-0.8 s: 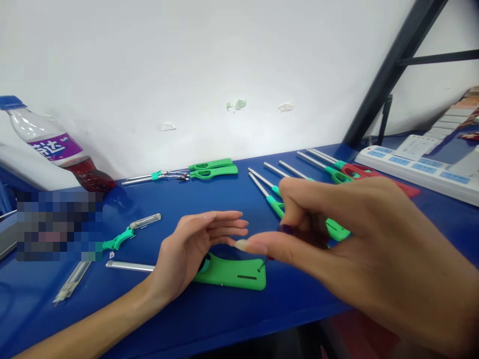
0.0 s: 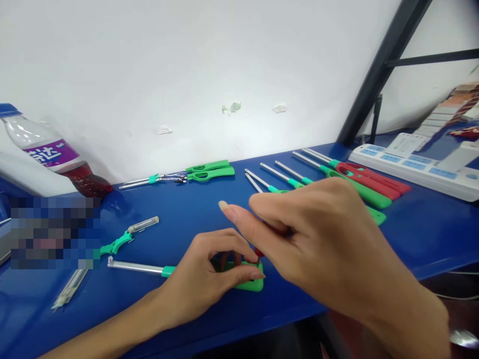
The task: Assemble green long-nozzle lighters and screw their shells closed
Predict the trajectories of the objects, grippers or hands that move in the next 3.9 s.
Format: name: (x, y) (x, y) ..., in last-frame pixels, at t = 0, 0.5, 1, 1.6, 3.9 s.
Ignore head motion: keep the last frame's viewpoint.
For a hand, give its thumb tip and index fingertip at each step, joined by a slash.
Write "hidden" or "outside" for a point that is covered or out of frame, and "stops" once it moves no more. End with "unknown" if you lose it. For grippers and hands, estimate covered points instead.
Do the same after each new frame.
green long-nozzle lighter: (196, 272) (196, 273) (186, 277) (184, 283) (283, 200)
screwdriver with red and purple handle: (260, 250) (255, 234) (268, 235) (278, 253) hidden
left hand: (266, 270)/(260, 271) (261, 263)/(261, 271) (258, 265)/(261, 275) (230, 276)/(245, 270) (275, 229)/(287, 204)
right hand: (232, 211)/(298, 248) (258, 225)/(246, 232) (234, 234)/(288, 246) (250, 227)/(323, 249) unknown

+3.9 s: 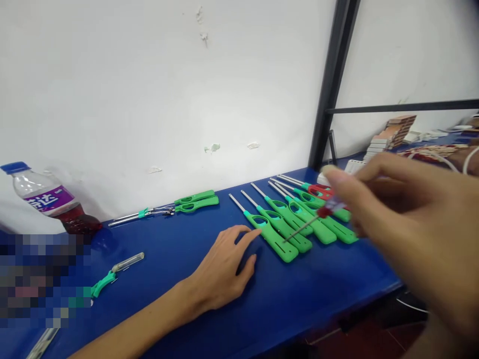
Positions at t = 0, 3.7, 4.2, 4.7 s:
green lighter shell base half: (197, 206) (206, 216) (209, 216) (210, 239)
green lighter shell cover half: (197, 203) (201, 215) stops
left hand: (251, 256)/(261, 231) (208, 220)/(207, 213) stops

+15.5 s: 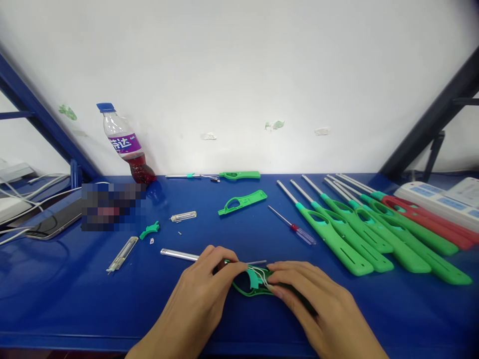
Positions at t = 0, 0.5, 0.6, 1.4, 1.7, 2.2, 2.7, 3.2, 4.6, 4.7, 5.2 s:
green lighter shell base half: (267, 282) (267, 282) (267, 282) (267, 279) (267, 280) (268, 281) (267, 282) (267, 282) (265, 284) (266, 284) (260, 290)
clear lighter fuel tank: (183, 216) (183, 216) (183, 216) (183, 216) (183, 216) (183, 216) (183, 216) (183, 216) (184, 223) (184, 220) (249, 281)
left hand: (228, 266)/(250, 268) (232, 268)/(254, 272) (233, 271)/(256, 273) (248, 279)/(257, 273) (249, 280)/(255, 271) (249, 280)/(255, 275) (248, 282)/(257, 277) (248, 283)/(258, 276) (180, 225)/(184, 222) (179, 224)/(183, 217) (237, 291)/(260, 264)
right hand: (279, 280)/(268, 288) (278, 280)/(268, 287) (277, 281)/(267, 286) (278, 280)/(270, 290) (276, 277)/(270, 284) (273, 279)/(269, 285) (275, 283)/(265, 286) (275, 286)/(263, 286) (281, 283)/(273, 282) (282, 284)/(274, 281) (270, 305)/(260, 276)

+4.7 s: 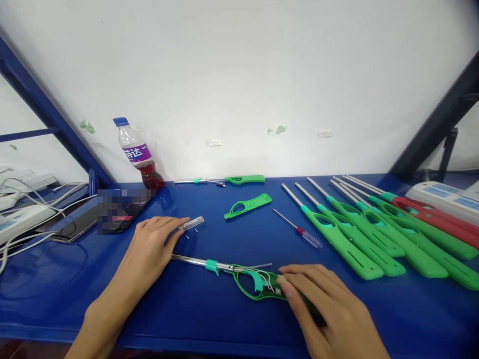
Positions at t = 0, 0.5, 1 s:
clear lighter fuel tank: (192, 223) (252, 282) (266, 278)
left hand: (187, 227)/(191, 220) (243, 292)/(264, 265) (181, 234)/(186, 231)
right hand: (287, 286)/(279, 283) (276, 307)/(265, 278) (290, 294)/(273, 280)

